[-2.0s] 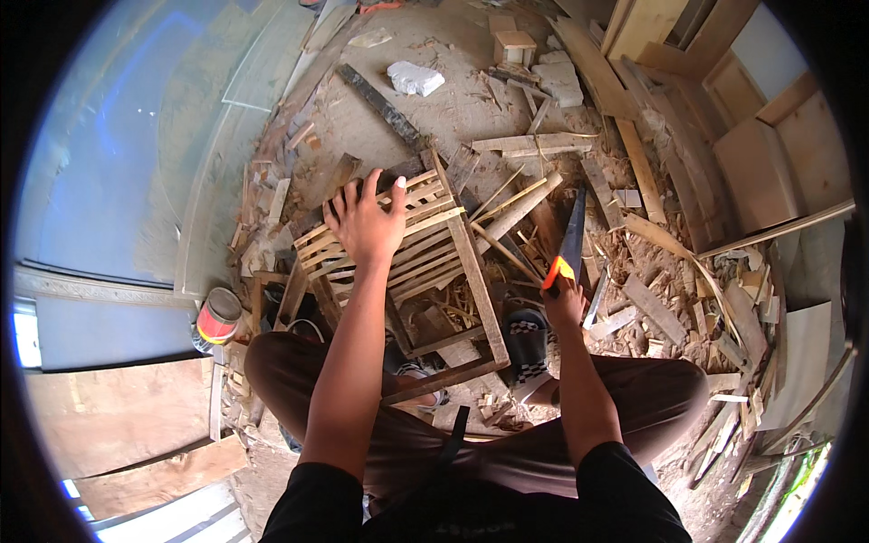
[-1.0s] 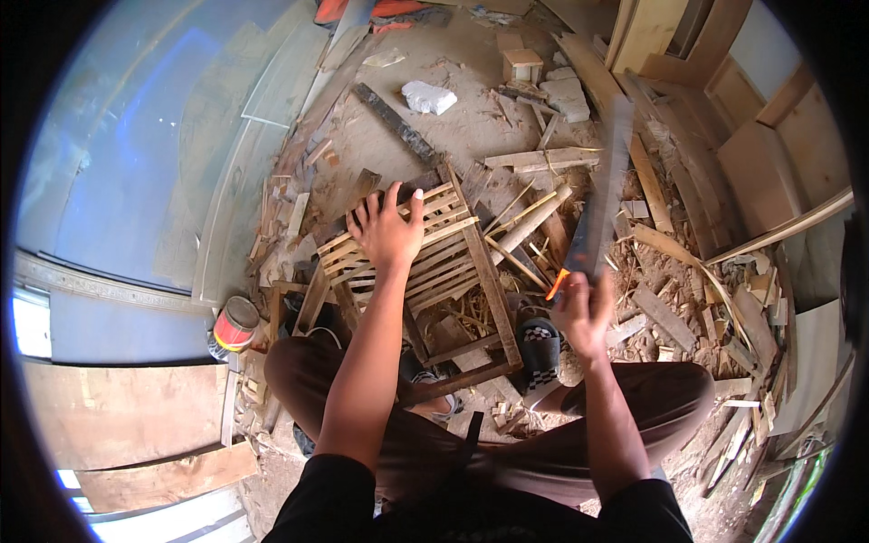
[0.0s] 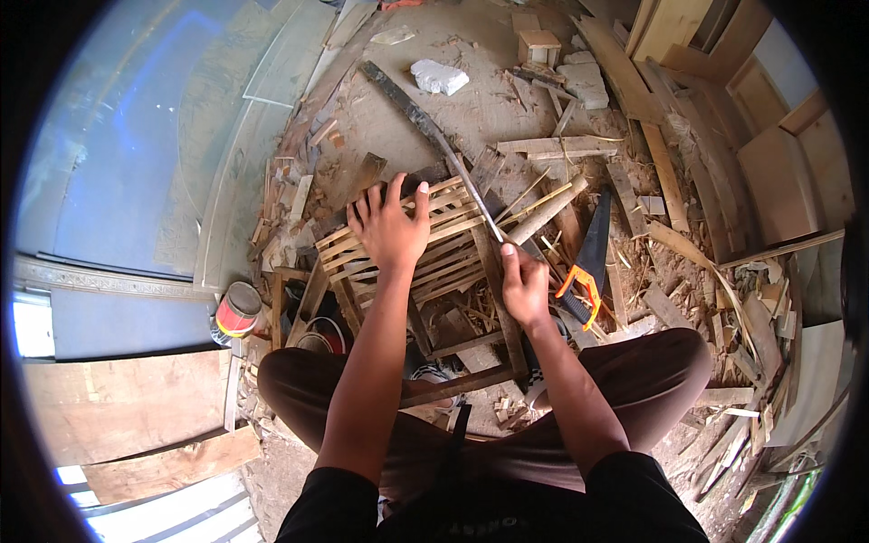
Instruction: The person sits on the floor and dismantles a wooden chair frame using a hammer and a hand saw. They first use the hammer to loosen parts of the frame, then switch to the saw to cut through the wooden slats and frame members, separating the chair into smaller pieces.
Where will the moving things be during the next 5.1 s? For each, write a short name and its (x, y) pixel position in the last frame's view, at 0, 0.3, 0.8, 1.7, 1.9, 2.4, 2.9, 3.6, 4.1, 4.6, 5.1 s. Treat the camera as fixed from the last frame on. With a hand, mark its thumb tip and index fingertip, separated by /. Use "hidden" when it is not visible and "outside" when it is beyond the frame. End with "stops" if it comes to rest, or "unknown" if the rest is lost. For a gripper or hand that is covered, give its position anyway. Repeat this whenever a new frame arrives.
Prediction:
slatted wooden chair frame: (424, 278) (424, 277) (424, 283) (404, 265) (413, 269) (404, 279) (400, 275) (417, 279) (410, 277) (393, 277) (385, 272)
machete with wooden handle: (472, 194) (484, 204) (511, 195) (534, 274) (523, 306) (516, 318) (528, 294) (529, 291) (527, 333) (514, 317) (528, 296)
left hand: (422, 189)/(399, 176) (421, 191)/(397, 177) (397, 199)/(360, 224) (415, 320)/(375, 318) (430, 350)/(383, 346) (425, 352)/(377, 351) (421, 351)/(374, 351) (444, 364)/(394, 360) (440, 357)/(389, 353) (409, 348)/(364, 348) (398, 348)/(354, 349)
right hand: (508, 245)/(507, 263) (512, 245)/(507, 265) (517, 246)/(510, 267) (542, 352)/(533, 321) (527, 377)/(531, 343) (528, 381)/(531, 349) (536, 381)/(537, 348) (537, 378)/(537, 346) (534, 380)/(538, 349) (524, 375)/(525, 349) (535, 375)/(530, 349)

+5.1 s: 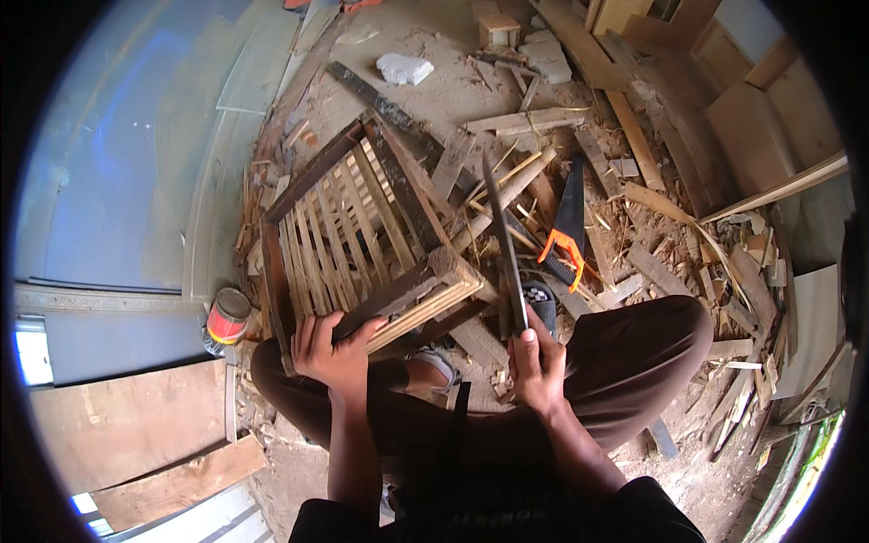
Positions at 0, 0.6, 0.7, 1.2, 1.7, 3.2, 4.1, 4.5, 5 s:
slatted wooden chair frame: (364, 242) (362, 239) (361, 238) (363, 237) (375, 231) (386, 202) (331, 236) (295, 134) (336, 122)
machete with wooden handle: (506, 251) (520, 219) (512, 220) (513, 199) (543, 213) (596, 240) hidden hidden hidden
left hand: (384, 316)/(340, 321) (378, 310)/(336, 317) (377, 310)/(335, 317) (379, 310)/(334, 315) (395, 296)/(350, 299) (394, 166)/(361, 156) (239, 179)/(246, 212) (184, 221)/(207, 213) (254, 171)/(274, 171)
right hand: (525, 331)/(517, 308) (483, 275)/(481, 273) (480, 273)/(478, 274) (479, 276)/(485, 283) (497, 269)/(501, 281) (572, 274)/(581, 266) (447, 322)/(442, 299) (479, 94)/(457, 92) (390, 9)/(398, 36)

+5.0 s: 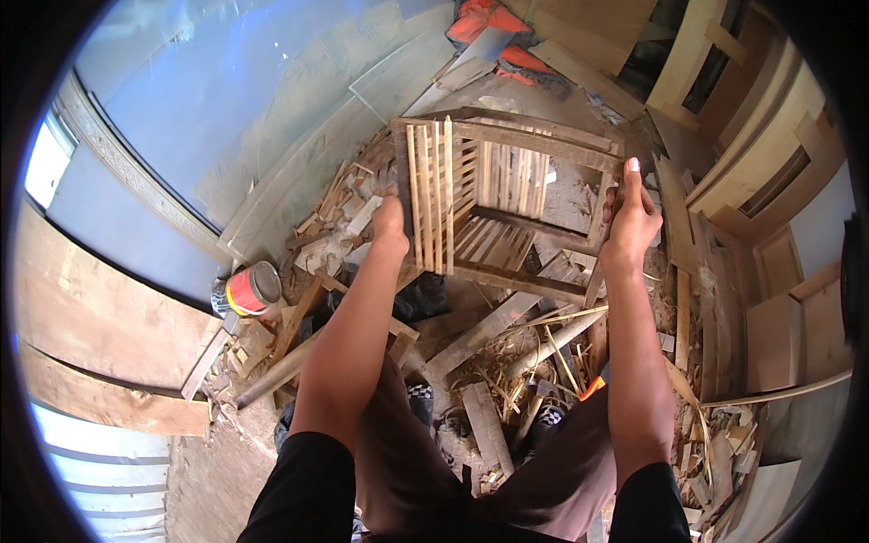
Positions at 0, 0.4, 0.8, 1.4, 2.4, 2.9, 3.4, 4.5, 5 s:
slatted wooden chair frame: (502, 201) (558, 183) (528, 210) (493, 213) (493, 221) stops
thin bamboo strip: hidden hidden hidden hidden (563, 359) (563, 359) (563, 359) (645, 335) (636, 380)
left hand: (392, 185)/(402, 195) (412, 176)/(432, 190) (413, 170)/(440, 186) (385, 178)/(412, 190) (433, 178)/(438, 176) (486, 196)/(489, 191) (532, 317)/(534, 308) (521, 373)/(517, 367) (543, 392)/(539, 386)
right hand: (632, 163)/(616, 183) (627, 166)/(625, 173) (558, 178)/(584, 183) (469, 212)/(492, 192) (662, 223)/(672, 207) (731, 333)/(740, 312) (643, 387)/(642, 380) (617, 356)/(619, 352) (653, 370)/(650, 358)

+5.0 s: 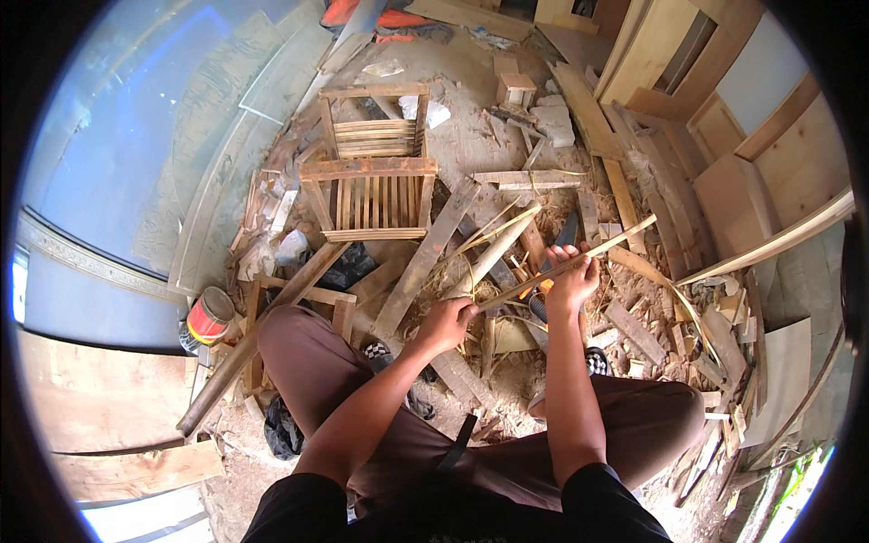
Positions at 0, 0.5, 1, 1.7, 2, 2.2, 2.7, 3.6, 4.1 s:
thin bamboo strip: (563, 265) (537, 267) (515, 301) stops
long thin bamboo strip: (500, 228) (500, 228) (500, 228) (490, 236) (528, 219) (563, 211) (546, 235) (450, 264) (442, 201)
left hand: (477, 309)/(474, 305) (458, 294)/(452, 289) (428, 301)/(422, 292) (418, 290)/(413, 283) (427, 284)/(421, 277) (434, 280)/(425, 266) (417, 273)/(409, 265) (326, 259)/(326, 259) (261, 273)/(273, 261)
right hand: (587, 253)/(581, 243) (582, 245)/(574, 245) (556, 275)/(571, 275) (520, 220)/(517, 218) (584, 195)/(578, 194) (625, 210)/(615, 210) (655, 243)/(632, 242) (588, 217)/(592, 200) (556, 260)/(556, 253)

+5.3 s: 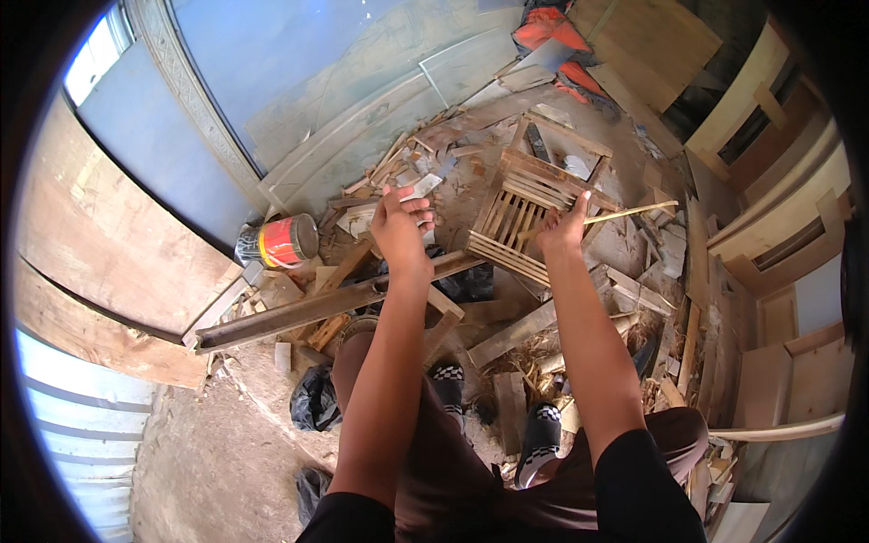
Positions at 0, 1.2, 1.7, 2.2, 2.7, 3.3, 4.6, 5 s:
slatted wooden chair frame: (540, 201) (537, 198) (623, 211) (620, 292) (538, 329) (580, 322) (572, 335) (578, 342)
long thin bamboo strip: (604, 217) (638, 177) (753, 111) (725, 159) (698, 197) (707, 230) (680, 243) (563, 384)
left hand: (386, 187)/(412, 190) (418, 169)/(440, 176) (472, 170)/(474, 181) (530, 289)/(525, 285) (474, 301)/(460, 293) (526, 280)/(511, 272) (540, 287)/(519, 268) (536, 293)/(520, 270)
right hand: (590, 192)/(560, 206) (593, 147)/(584, 151) (719, 74)/(720, 80) (747, 127)/(739, 142) (689, 246)/(666, 252) (635, 346)/(629, 352) (689, 347)/(681, 342) (633, 419)/(632, 417)

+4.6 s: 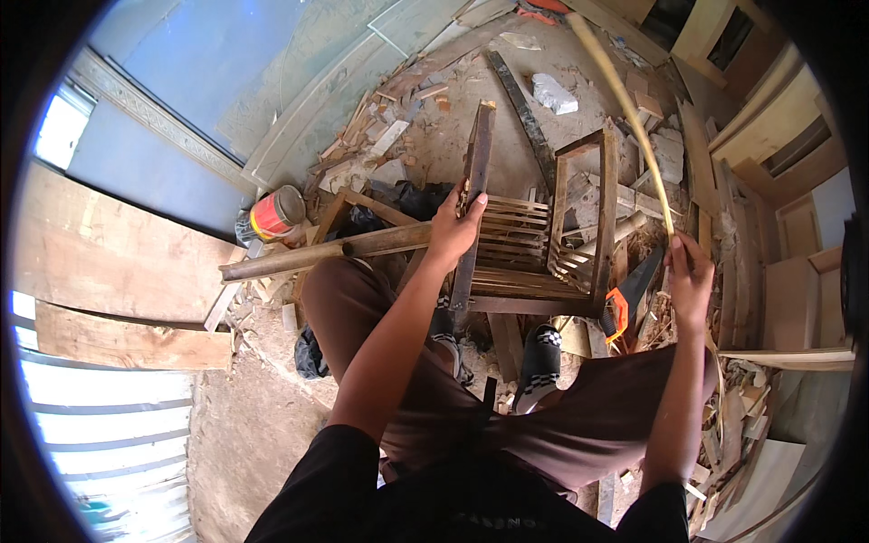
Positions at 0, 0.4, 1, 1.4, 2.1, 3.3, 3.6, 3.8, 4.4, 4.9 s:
long thin bamboo strip: (635, 122) (545, 298) (524, 296) (520, 301) (520, 300) (491, 310) (490, 275) (490, 269) (517, 257) (504, 267)
left hand: (486, 195)/(469, 183) (482, 201)/(469, 184) (481, 192)/(465, 180) (477, 197)/(462, 183) (439, 270)/(435, 259) (396, 288)/(398, 283) (448, 281)/(445, 277) (454, 260)/(451, 252) (450, 247)/(454, 235) (430, 253)/(440, 235)
right hand: (674, 241)/(666, 237) (630, 333)/(629, 332) (605, 313)/(608, 307) (605, 312)/(610, 306) (604, 308)/(612, 303) (580, 322)/(605, 288) (587, 297)/(610, 275) (586, 294)/(609, 273) (622, 280)/(618, 275) (614, 278)/(616, 273)

